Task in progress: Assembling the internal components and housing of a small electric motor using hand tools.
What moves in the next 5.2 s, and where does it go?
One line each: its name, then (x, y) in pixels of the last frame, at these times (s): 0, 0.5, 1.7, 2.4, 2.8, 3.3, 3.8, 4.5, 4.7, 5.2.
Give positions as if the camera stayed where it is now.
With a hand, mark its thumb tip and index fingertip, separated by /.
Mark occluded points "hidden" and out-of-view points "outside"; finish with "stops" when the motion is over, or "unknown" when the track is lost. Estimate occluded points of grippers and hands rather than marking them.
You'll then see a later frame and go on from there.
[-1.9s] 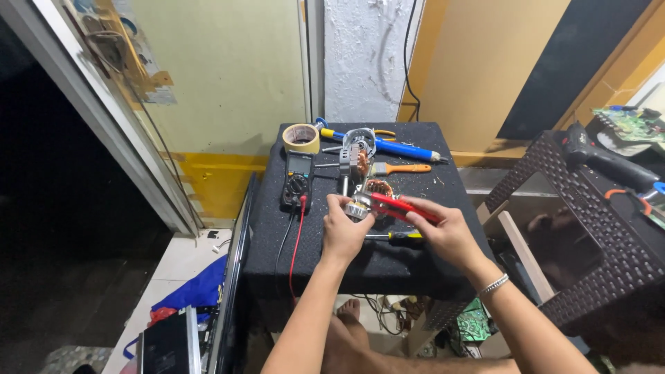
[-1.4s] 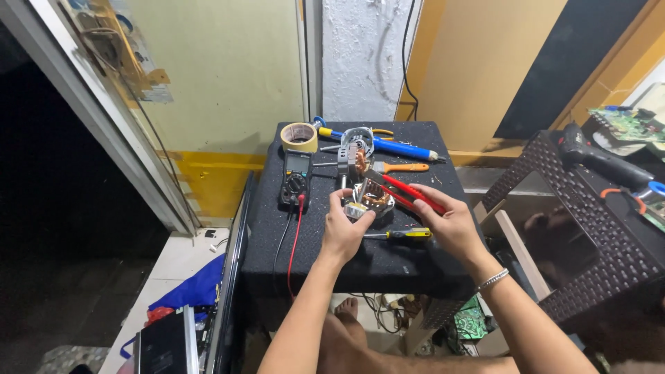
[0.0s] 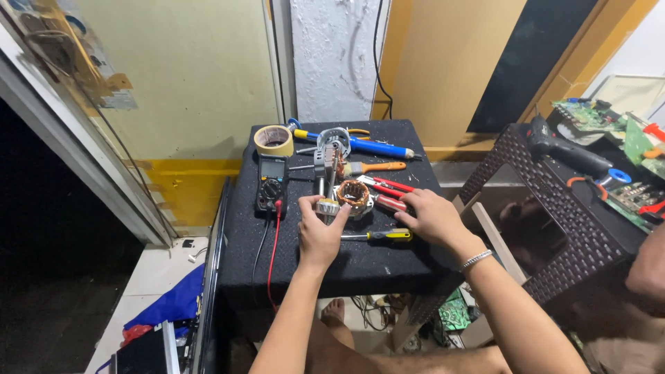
yellow-handled screwdriver: (384, 236) (384, 236) (384, 236) (373, 236) (408, 189) (381, 183) (381, 225) stops
orange-handled paintbrush: (372, 167) (372, 167) (372, 167) (372, 167) (372, 167) (372, 167) (372, 167) (399, 132) (375, 170) (404, 192)
left hand: (352, 209)/(325, 201) (351, 211)/(333, 202) (349, 211)/(328, 201) (335, 210)/(310, 194) (341, 220)/(328, 198) (343, 217)/(324, 193) (348, 212)/(326, 199) (342, 203)/(322, 197) (344, 206)/(322, 198) (332, 213)/(318, 208)
right hand: (400, 214)/(404, 201) (380, 202)/(384, 181) (391, 210)/(394, 200) (380, 240)/(379, 230) (420, 199)/(418, 186) (395, 191)/(388, 180) (403, 176)/(398, 171) (413, 164)/(409, 153) (408, 183)/(402, 172) (426, 189)/(423, 185)

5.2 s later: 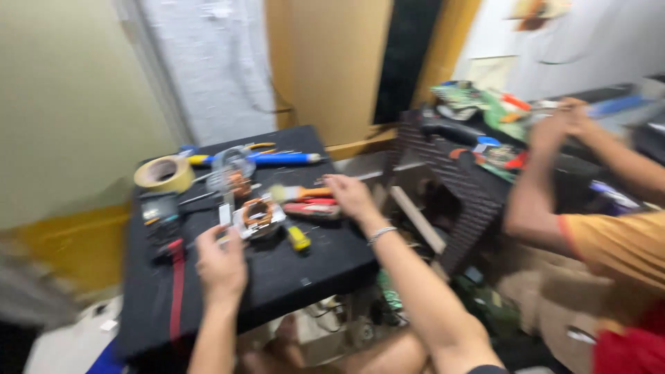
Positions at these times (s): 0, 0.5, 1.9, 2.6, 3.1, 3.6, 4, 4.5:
motor rotor with shaft: (223, 237) (219, 234) (222, 240) (221, 245) (267, 222) (291, 181) stops
left hand: (235, 232)/(222, 230) (232, 236)/(199, 223) (233, 232)/(235, 234) (240, 241)/(228, 228) (262, 232)/(266, 202) (243, 188)/(221, 195) (246, 208)/(231, 216) (248, 215)/(241, 217)
right hand: (329, 184)/(326, 181) (329, 192)/(329, 190) (302, 209)/(310, 193) (294, 210)/(299, 185) (294, 222)/(296, 217) (323, 193)/(327, 204) (338, 188)/(331, 194) (334, 190)/(327, 191)

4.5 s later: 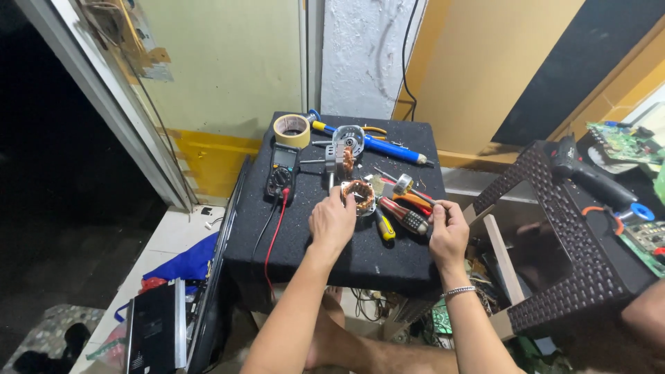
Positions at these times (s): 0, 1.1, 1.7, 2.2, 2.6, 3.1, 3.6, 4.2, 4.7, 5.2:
motor rotor with shaft: (403, 184) (374, 211) (359, 203) (352, 205) (340, 197) (337, 197) (313, 217) (263, 212) (301, 211) (332, 208)
copper-wound stator in half housing: (359, 196) (351, 199) (354, 201) (348, 202) (333, 196) (333, 197) (314, 217) (260, 214) (283, 213) (301, 216)
silver motor end cover: (348, 138) (348, 138) (348, 138) (348, 138) (348, 138) (361, 127) (385, 185) (332, 224) (350, 200) (372, 202)
left hand: (349, 197)/(342, 195) (347, 211)/(343, 195) (357, 219)/(348, 198) (351, 215)/(340, 194) (335, 206)/(326, 193) (332, 206)/(324, 193) (290, 214)/(314, 202) (231, 224)/(247, 201) (276, 228)/(256, 199) (320, 232)/(278, 197)
right hand: (438, 205)/(430, 204) (418, 231)/(418, 222) (385, 225)/(387, 217) (364, 213)/(376, 219) (383, 162)/(370, 187) (377, 123)/(379, 138) (393, 170)/(403, 173) (326, 240)/(323, 203) (328, 223)/(351, 167) (394, 194)/(368, 174)

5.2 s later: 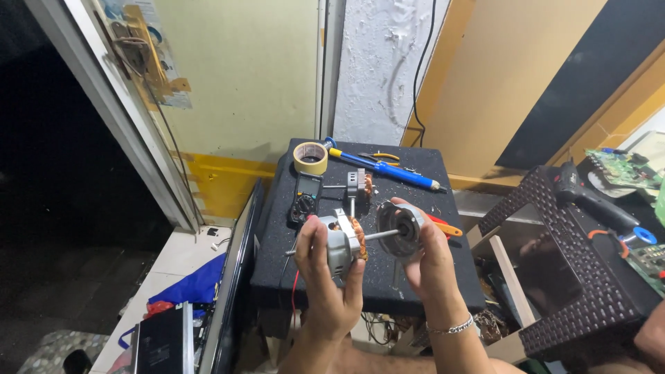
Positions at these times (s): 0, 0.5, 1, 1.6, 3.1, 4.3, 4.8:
motor rotor with shaft: (370, 237) (372, 239) (362, 236) (385, 235) (398, 231) stops
copper-wound stator in half housing: (341, 244) (347, 244) (333, 236) (329, 230) (351, 231) stops
silver motor end cover: (399, 229) (401, 232) (396, 232) (362, 232) (374, 232) (369, 231) (368, 228)
left hand: (360, 260)/(323, 228) (362, 261)/(328, 228) (343, 256)/(311, 221) (334, 240)/(322, 210) (354, 236)/(347, 203) (339, 228)/(347, 205) (338, 224)/(347, 205)
right hand: (426, 223)/(395, 203) (418, 239)/(402, 203) (395, 235)/(392, 201) (349, 258)/(383, 201) (374, 251)/(371, 209) (369, 245)/(364, 203) (364, 242)/(365, 202)

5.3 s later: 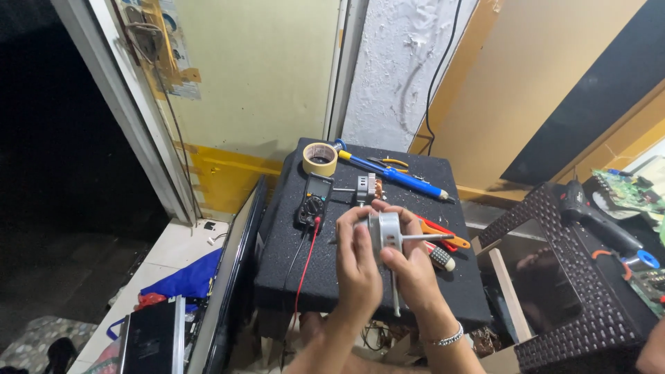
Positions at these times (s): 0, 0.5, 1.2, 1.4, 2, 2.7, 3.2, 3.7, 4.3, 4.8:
motor rotor with shaft: (422, 237) (419, 208) (360, 211) (366, 213) (406, 229) (349, 213) (418, 257) (417, 244) (415, 248) (413, 251)
copper-wound stator in half housing: (371, 234) (370, 219) (361, 244) (367, 246) (384, 243) (362, 249) (380, 240) stops
silver motor end cover: (390, 235) (391, 219) (362, 229) (369, 231) (397, 238) (358, 234) (393, 243) (395, 238) (395, 246) (395, 246)
flag-patterned screwdriver: (439, 257) (439, 257) (424, 244) (449, 232) (454, 234) (411, 233) (412, 243) stops
small screw: hidden hidden hidden hidden hidden hidden hidden (415, 172) (412, 190) (404, 199)
left hand: (363, 229)/(373, 210) (376, 202)/(376, 192) (338, 210)/(356, 215) (346, 215)/(364, 219) (379, 231)/(384, 226) (337, 230)/(362, 221) (401, 256)/(375, 217) (409, 249)/(369, 220) (410, 199)/(408, 185) (397, 202)/(395, 197)
right hand: (383, 252)/(385, 208) (432, 226)/(445, 183) (428, 255)/(436, 242) (452, 247)/(461, 236) (437, 263)/(444, 235) (419, 243)/(425, 229) (442, 204)/(440, 196) (418, 174)/(419, 173) (420, 197)/(418, 190) (412, 204)/(411, 198)

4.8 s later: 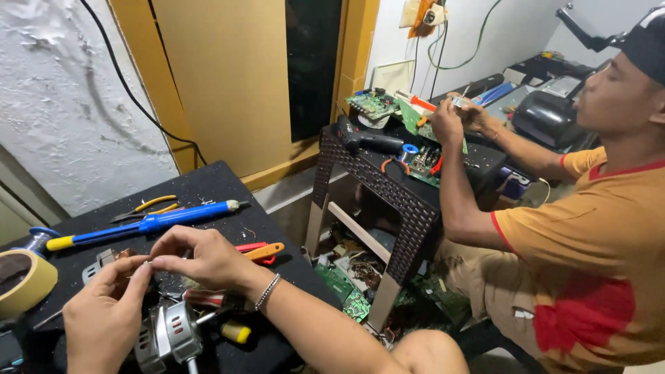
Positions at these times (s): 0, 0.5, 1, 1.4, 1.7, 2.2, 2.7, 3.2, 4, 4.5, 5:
small screw: (150, 263) (146, 264) (138, 275) (117, 273) (114, 276) (126, 272) (158, 290) (151, 297) (139, 307) (142, 307) (136, 310)
left hand: (143, 272)/(141, 266) (138, 274)/(136, 270) (127, 276)/(137, 283) (116, 269)/(120, 299) (113, 270)/(122, 306) (92, 268)/(122, 289) (102, 299)/(112, 305) (114, 317)/(132, 317) (119, 317)/(123, 324) (128, 314)/(126, 326) (156, 329)/(129, 325)
right hand: (161, 264)/(158, 255) (157, 265)/(159, 262) (142, 282)/(138, 276) (132, 275)/(125, 277) (123, 283)/(113, 277) (135, 271)/(125, 270) (177, 293)/(174, 295) (164, 307)/(168, 306) (162, 309)/(148, 307) stops

